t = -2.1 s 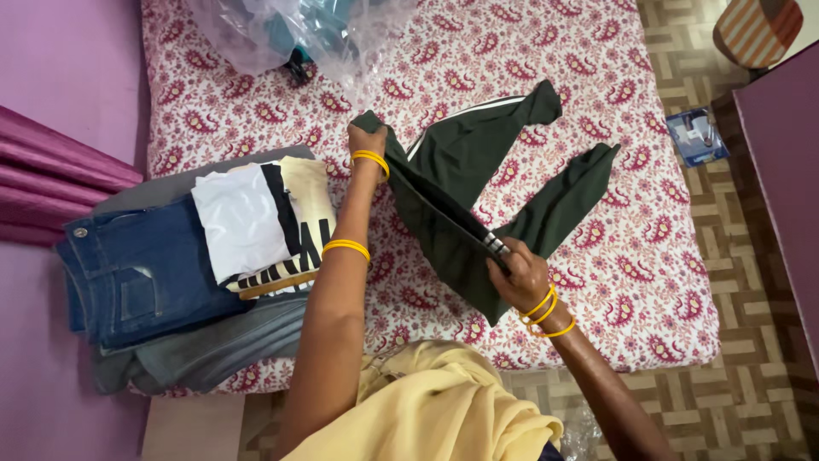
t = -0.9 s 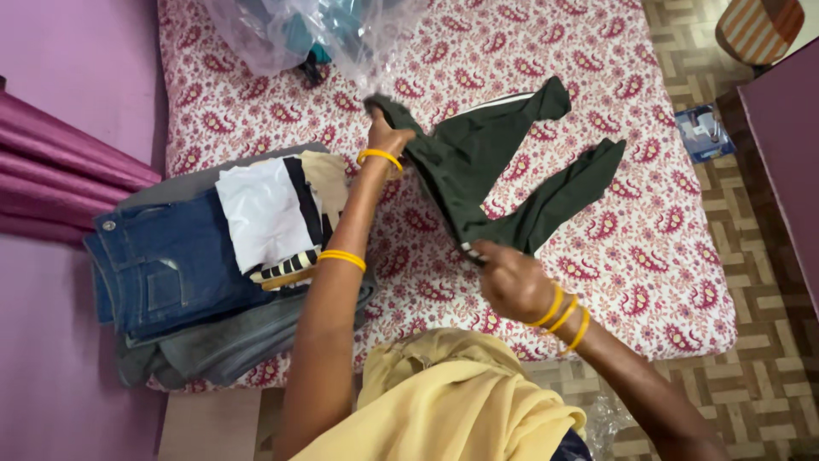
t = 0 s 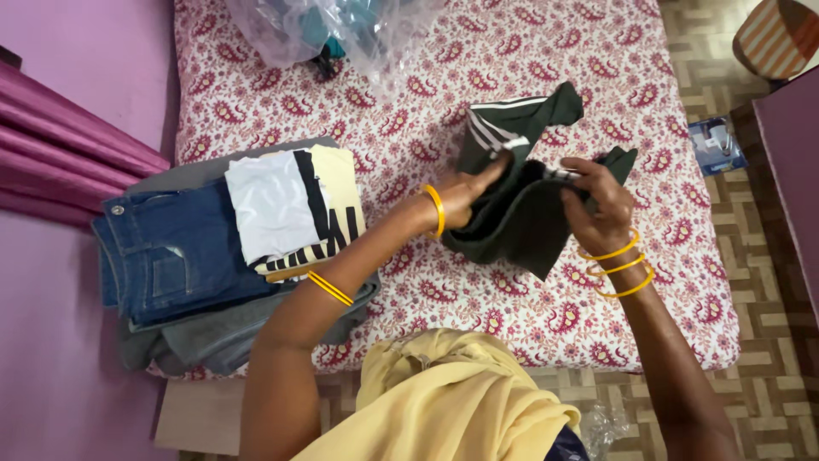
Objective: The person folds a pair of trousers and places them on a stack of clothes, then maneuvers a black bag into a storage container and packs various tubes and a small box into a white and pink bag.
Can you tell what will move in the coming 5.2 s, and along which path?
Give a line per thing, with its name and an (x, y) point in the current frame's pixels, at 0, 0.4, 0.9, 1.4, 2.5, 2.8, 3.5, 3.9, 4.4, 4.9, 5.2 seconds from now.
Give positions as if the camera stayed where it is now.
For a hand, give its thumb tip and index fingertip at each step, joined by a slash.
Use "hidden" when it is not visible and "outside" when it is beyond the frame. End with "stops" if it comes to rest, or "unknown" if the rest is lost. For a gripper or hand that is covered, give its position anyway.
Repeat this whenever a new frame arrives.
dark green trousers with white stripes: (518, 205) (521, 220) (539, 175) (525, 198) (465, 197) (458, 194) (460, 228) (458, 253) (434, 205) (473, 191) (555, 126)
left hand: (457, 205)/(509, 156) (474, 202)/(513, 141) (499, 223)/(544, 165) (478, 199)/(508, 163) (354, 216)/(343, 200) (350, 206)/(340, 188) (356, 289)/(345, 279) (385, 361)/(381, 354) (282, 251)/(266, 249) (239, 7)/outside outside
right hand: (564, 187)/(577, 183) (579, 237)/(573, 231) (560, 186)/(567, 160) (521, 180)/(539, 168) (456, 238)/(454, 222) (443, 240)/(452, 217) (512, 220)/(514, 210) (485, 205)/(477, 181) (637, 130)/(625, 125) (626, 270)/(626, 257) (727, 204)/(727, 201)

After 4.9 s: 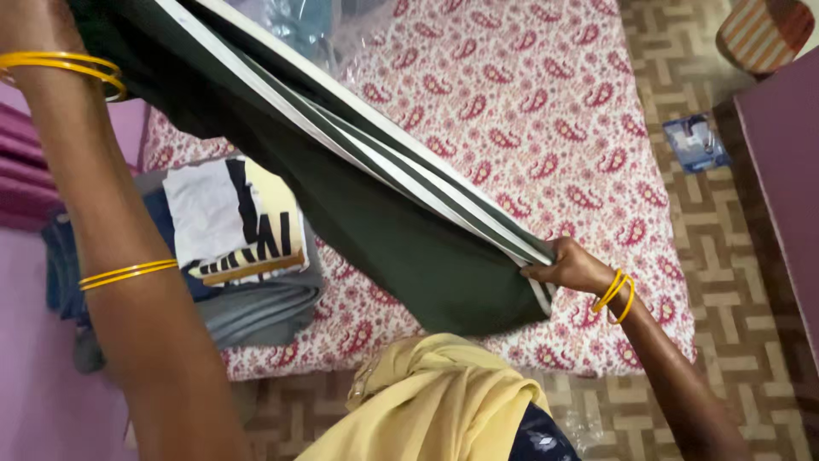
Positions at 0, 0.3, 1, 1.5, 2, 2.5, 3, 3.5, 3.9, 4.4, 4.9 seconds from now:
dark green trousers with white stripes: (352, 192) (439, 127) (572, 153) (518, 214) (504, 226) (469, 236) (468, 240) (497, 238) (506, 244) (510, 240) (528, 233)
left hand: (95, 24)/outside outside (414, 109)/(413, 90) (347, 219)/(355, 198) (351, 280)/(359, 273) (340, 313)/(346, 298) (351, 304)/(330, 298) (336, 285)/(334, 288) (321, 291)/(312, 294) (519, 267)/(505, 239) (548, 267)/(537, 239)
right hand: (530, 268)/(535, 256) (644, 202)/(648, 199) (717, 187)/(719, 194) (546, 250)/(548, 252) (471, 267)/(481, 266) (359, 328)/(366, 316) (351, 294)/(357, 290) (453, 275)/(452, 270) (508, 313)/(502, 301) (621, 263)/(621, 264) (676, 237)/(677, 246)

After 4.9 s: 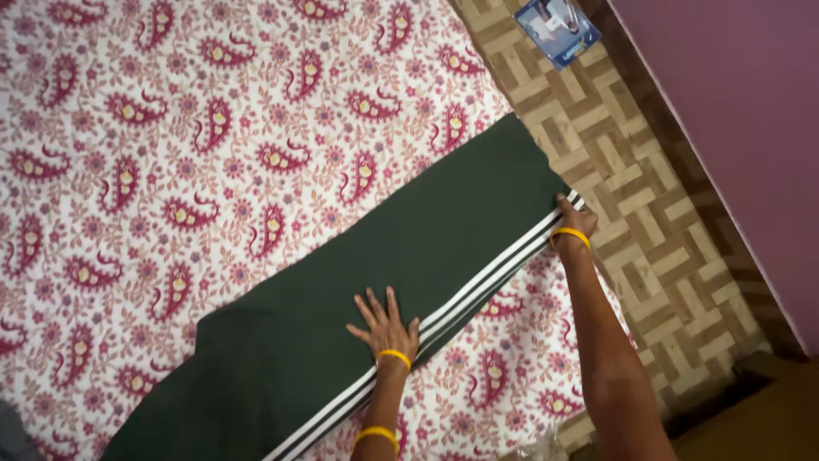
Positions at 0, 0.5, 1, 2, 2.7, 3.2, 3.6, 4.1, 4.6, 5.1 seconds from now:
dark green trousers with white stripes: (377, 275) (371, 277) (281, 353) (287, 359) (210, 428) (224, 413) (224, 409) (232, 447) outside outside
left hand: (417, 319)/(388, 286) (418, 317)/(389, 284) (293, 349)/(319, 320) (329, 398)/(293, 371) outside outside outside outside outside outside
right hand: (562, 194)/(568, 204) (580, 181)/(586, 176) (335, 347)/(318, 336) (426, 289)/(442, 274) (234, 405)/(234, 379) outside (289, 390)/(308, 375) (300, 390)/(301, 381) outside/(213, 426) outside

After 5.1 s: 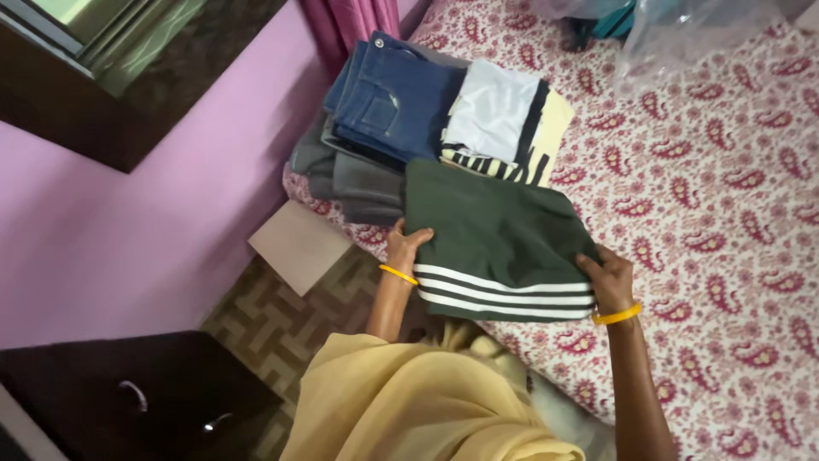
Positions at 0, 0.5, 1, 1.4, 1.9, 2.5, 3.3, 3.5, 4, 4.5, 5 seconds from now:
dark green trousers with white stripes: (502, 241) (458, 202) (395, 94) (395, 109) (388, 90) stops
left hand: (433, 233)/(425, 217) (382, 202)/(377, 191) (323, 84)/(317, 71) (338, 109)/(332, 101) (351, 88)/(330, 51) (386, 104)/(384, 69) (396, 99)/(389, 67) (433, 54)/(435, 38) (551, 121)/(560, 102) (567, 223)/(568, 215) (614, 297)/(622, 285)
right hand: (583, 258)/(581, 249) (537, 199)/(536, 186) (474, 109)/(476, 102) (443, 145)/(456, 141) (434, 120)/(448, 108) (439, 94)/(458, 79) (409, 142)/(421, 131) (359, 161)/(368, 156) (376, 297)/(374, 275) (509, 338)/(508, 314) (614, 323)/(609, 336)

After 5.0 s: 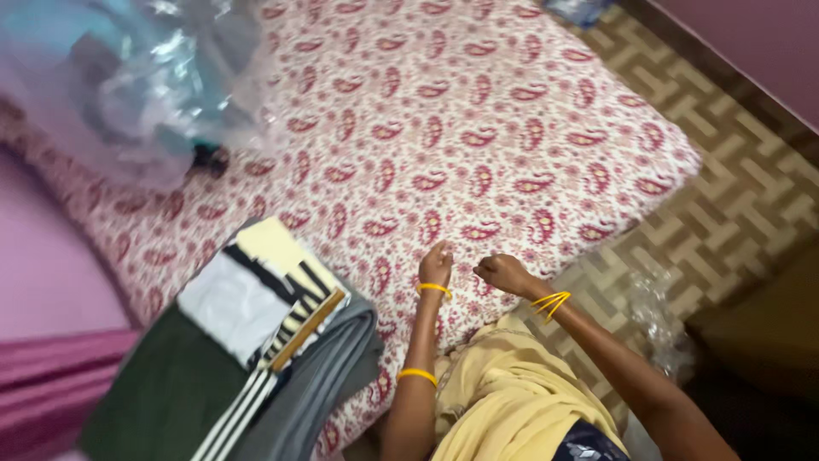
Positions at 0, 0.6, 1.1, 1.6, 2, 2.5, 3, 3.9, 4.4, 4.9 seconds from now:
left hand: (452, 252)/(445, 238) (592, 219)/(587, 207) (753, 184)/(755, 167) (768, 101)/(767, 80) (754, 55)/(748, 36) outside outside outside outside outside
right hand: (473, 268)/(485, 273) (655, 240)/(652, 250) outside/(806, 219) outside/(800, 130) outside outside outside outside outside outside

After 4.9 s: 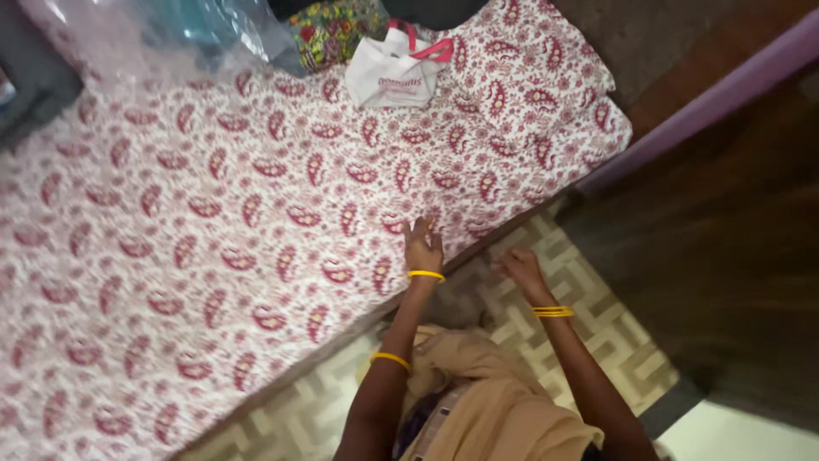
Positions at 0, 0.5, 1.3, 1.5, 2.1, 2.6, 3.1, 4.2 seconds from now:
black fabric bag: (433, 10) (433, 10) (433, 10) (433, 10) outside outside (521, 13) (419, 169)
left hand: (438, 235)/(430, 220) (449, 206)/(440, 195) (450, 138)/(411, 136) (453, 134)/(410, 131) (453, 134)/(409, 133) (445, 133)/(424, 136) (438, 117)/(438, 123) (346, 191)/(334, 198)
right hand: (502, 250)/(497, 257) (501, 183)/(498, 191) (468, 57)/(472, 43) (462, 32)/(458, 6) outside outside outside (507, 59)/(509, 64)

